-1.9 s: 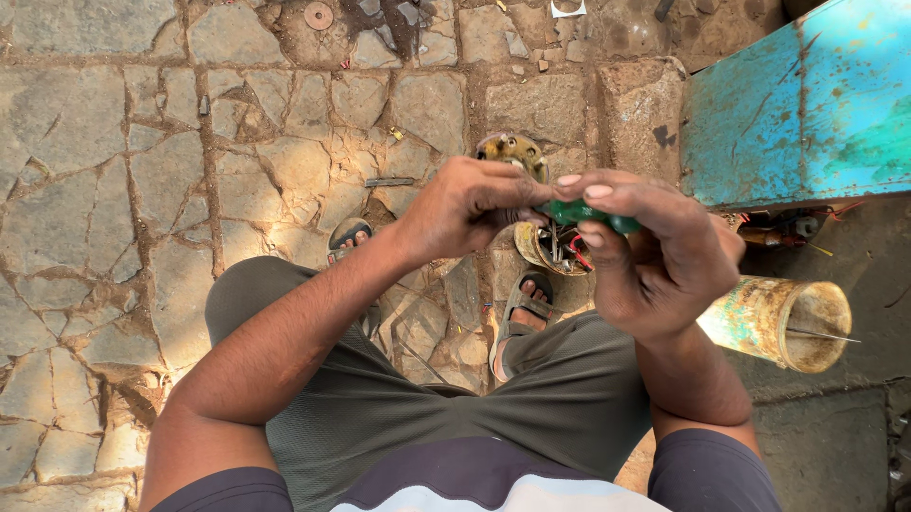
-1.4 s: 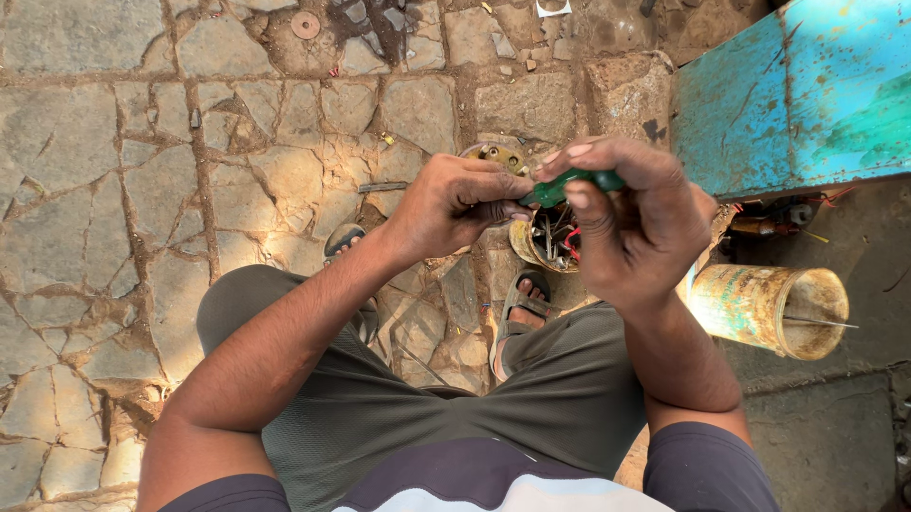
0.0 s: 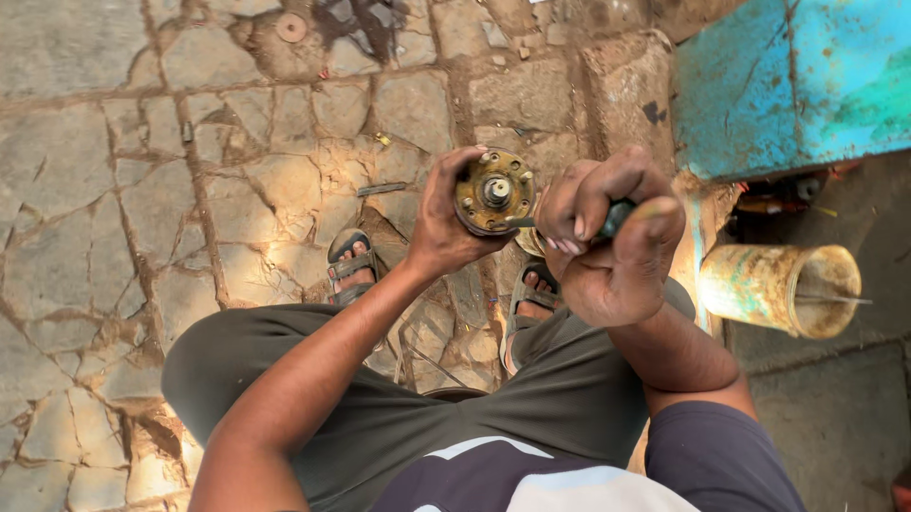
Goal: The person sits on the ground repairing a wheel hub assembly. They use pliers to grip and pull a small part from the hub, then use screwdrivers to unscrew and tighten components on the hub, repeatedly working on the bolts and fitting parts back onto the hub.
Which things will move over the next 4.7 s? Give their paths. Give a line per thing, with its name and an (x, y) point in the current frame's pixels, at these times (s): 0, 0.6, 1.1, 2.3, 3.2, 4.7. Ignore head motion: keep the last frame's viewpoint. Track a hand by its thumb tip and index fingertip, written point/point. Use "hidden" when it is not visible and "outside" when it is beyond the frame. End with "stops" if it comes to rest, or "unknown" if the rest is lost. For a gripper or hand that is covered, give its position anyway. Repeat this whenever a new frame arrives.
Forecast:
green-handled screwdriver: (598, 219) (562, 224) (536, 228) hidden (563, 312) (510, 358)
red-handled combination pliers: (584, 233) (584, 233) (584, 233) (584, 233) (584, 233) (658, 326)
left hand: (516, 232)/(483, 151) (513, 235)/(480, 152) (509, 229)/(477, 150) (510, 234)/(482, 154) (535, 314)/(577, 287) (542, 362)/(524, 338)
right hand: (667, 211)/(594, 229) (594, 205)/(582, 247) (641, 195)/(601, 205) (595, 192)/(589, 239) (679, 172)/(643, 168) (681, 435)/(659, 405)

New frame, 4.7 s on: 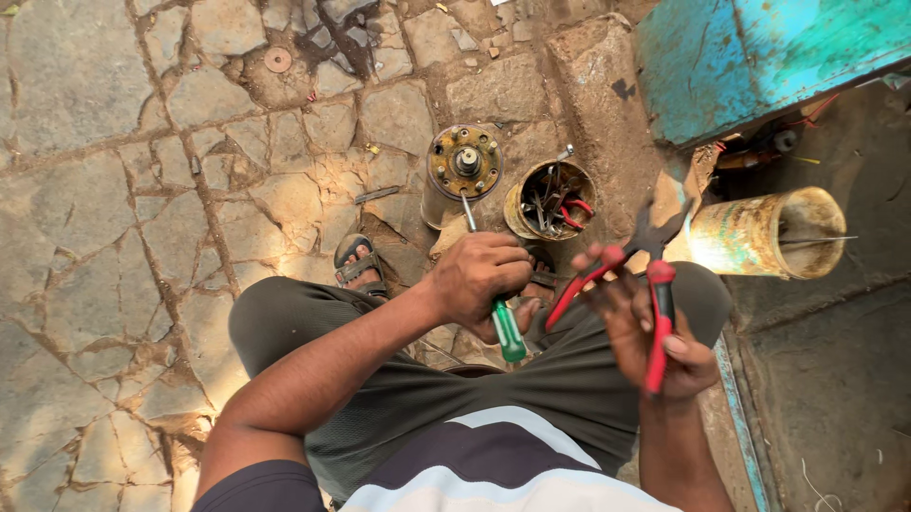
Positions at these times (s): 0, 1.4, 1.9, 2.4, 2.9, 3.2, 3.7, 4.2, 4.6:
green-handled screwdriver: (498, 306) (461, 300) (464, 304) (469, 309) (470, 311) (470, 311) (456, 298) (291, 189) (322, 166)
red-handled combination pliers: (638, 270) (507, 407) (513, 415) (529, 414) (525, 414) (508, 375) (592, 207) (569, 209) (571, 214)
left hand: (527, 305)/(509, 286) (485, 297)/(468, 278) (485, 303)/(471, 283) (486, 305)/(475, 286) (486, 309)/(475, 288) (485, 307)/(475, 289) (498, 277)/(471, 272) (336, 171)/(336, 221) (360, 147)/(355, 206)
right hand: (660, 352)/(641, 333) (544, 381)/(555, 371) (545, 389)/(553, 380) (546, 385)/(558, 386) (546, 398)/(556, 395) (540, 390)/(552, 378) (585, 190)/(581, 191) (548, 224)/(566, 227) (557, 231)/(584, 221)

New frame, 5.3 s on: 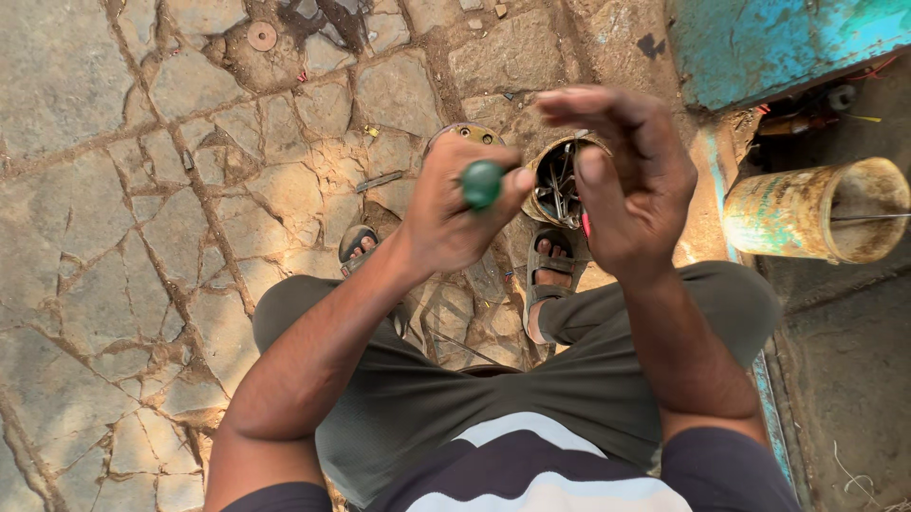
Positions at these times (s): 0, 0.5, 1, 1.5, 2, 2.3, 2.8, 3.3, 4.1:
green-handled screwdriver: (481, 185) (487, 194) hidden hidden hidden hidden (544, 164) (496, 186) (323, 102)
left hand: (526, 185)/(482, 206) (467, 216)/(477, 95) (493, 212)/(464, 118) (488, 222)/(464, 110) (481, 222)/(493, 174) (473, 223)/(497, 196) (497, 212)/(488, 182) (486, 205)/(487, 177) (405, 149)/(388, 124)
right hand: (580, 148)/(571, 105) (576, 105)/(540, 161) (576, 117)/(542, 183) (479, 172)/(481, 192) (474, 203)/(476, 172) (486, 216)/(492, 243) (528, 184)/(516, 166) (485, 202)/(485, 159) (470, 217)/(485, 202)

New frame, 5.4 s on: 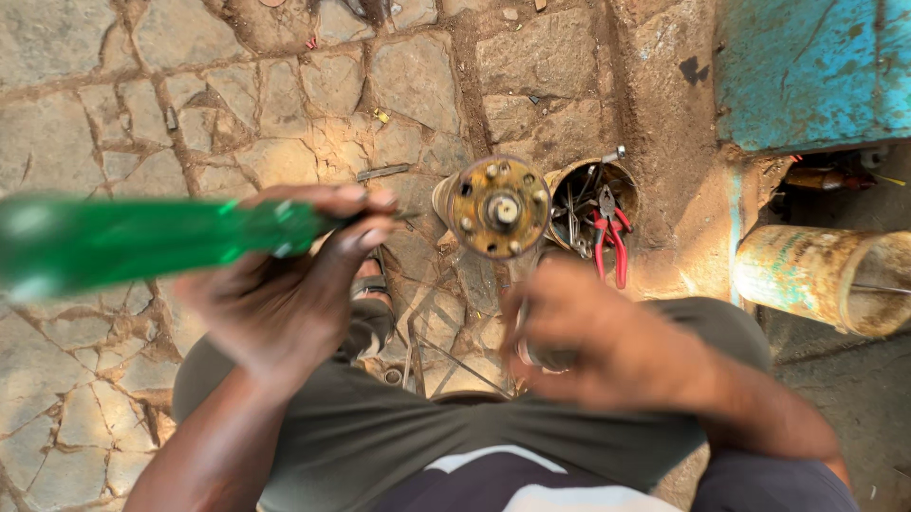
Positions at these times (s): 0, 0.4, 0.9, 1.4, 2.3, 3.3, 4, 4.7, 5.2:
green-handled screwdriver: (214, 235) (224, 188) (281, 151) (377, 166) (351, 244) (340, 175) (362, 248) (519, 404) (560, 389)
long thin metal screw: hidden hidden hidden hidden (588, 159) (548, 137) (580, 114) (561, 119) (560, 129)
left hand: (370, 216)/(351, 203) (320, 207)/(304, 196) (375, 215)/(367, 200) (439, 228)/(428, 199) (437, 249)/(418, 241) (418, 202)/(394, 198) (404, 210)/(391, 219) (519, 359)/(524, 341) (551, 356)/(545, 335)
right hand: (509, 365)/(508, 343) (519, 383)/(510, 362) (546, 283)/(540, 267) (509, 267)/(501, 248) (576, 161)/(576, 149) (544, 138)/(534, 126) (585, 113)/(576, 108) (564, 121)/(552, 110) (552, 132)/(543, 121)

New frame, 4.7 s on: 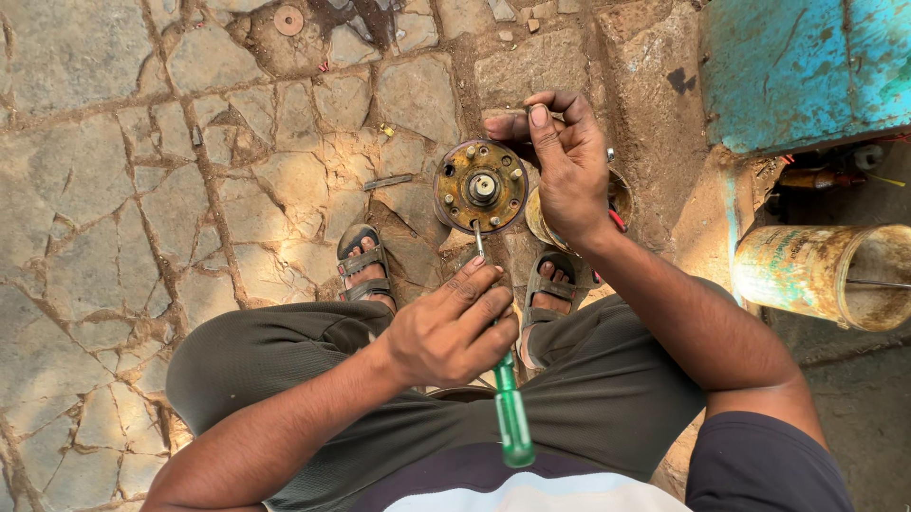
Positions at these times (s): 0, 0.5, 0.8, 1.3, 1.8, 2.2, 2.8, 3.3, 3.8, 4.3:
green-handled screwdriver: (504, 373) (544, 361) (494, 376) (358, 292) (318, 219) (286, 193) (264, 231) (280, 268) (276, 272) (356, 190)
long thin metal screw: (538, 111) (538, 120) (535, 117) (542, 123) (540, 126) (541, 159) (543, 222) hidden hidden hidden
left hand: (504, 332)/(507, 312) (537, 331)/(530, 310) (495, 343)/(502, 326) (397, 329)/(382, 284) (367, 201)/(371, 234) (354, 198)/(353, 243) (297, 216)/(325, 276) (355, 230)/(369, 269) (345, 244)/(361, 268) (417, 219)/(411, 185)
right hand: (541, 112)/(530, 103) (530, 121)/(523, 113) (528, 119)/(521, 114) (538, 122)/(528, 116) (538, 125)/(527, 118) (568, 133)/(559, 130) (553, 215)/(554, 199) (486, 252)/(487, 229) (483, 241)/(481, 218) (486, 233)/(487, 216)

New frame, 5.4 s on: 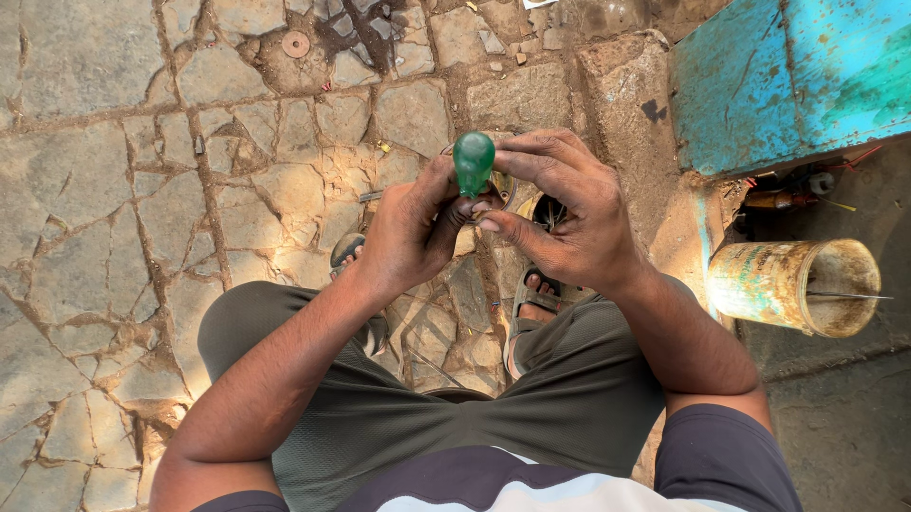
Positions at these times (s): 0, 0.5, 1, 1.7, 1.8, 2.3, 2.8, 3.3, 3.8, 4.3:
green-handled screwdriver: (473, 171) (496, 179) (487, 164) (522, 178) (524, 173) (496, 171) (513, 163) stops
left hand: (471, 204)/(476, 161) (488, 210)/(490, 170) (484, 198)/(475, 189) (493, 212)/(488, 184) (491, 209)/(488, 186) (492, 208)/(483, 187) (491, 202)/(486, 182) (493, 205)/(489, 181) stops
right hand: (483, 229)/(494, 162) (491, 227)/(501, 143) (485, 213)/(486, 129) (479, 221)/(498, 155) (484, 225)/(502, 144) (481, 217)/(485, 160) (484, 209)/(504, 155) (489, 218)/(495, 151) (497, 208)/(495, 151) (497, 215)/(491, 154)

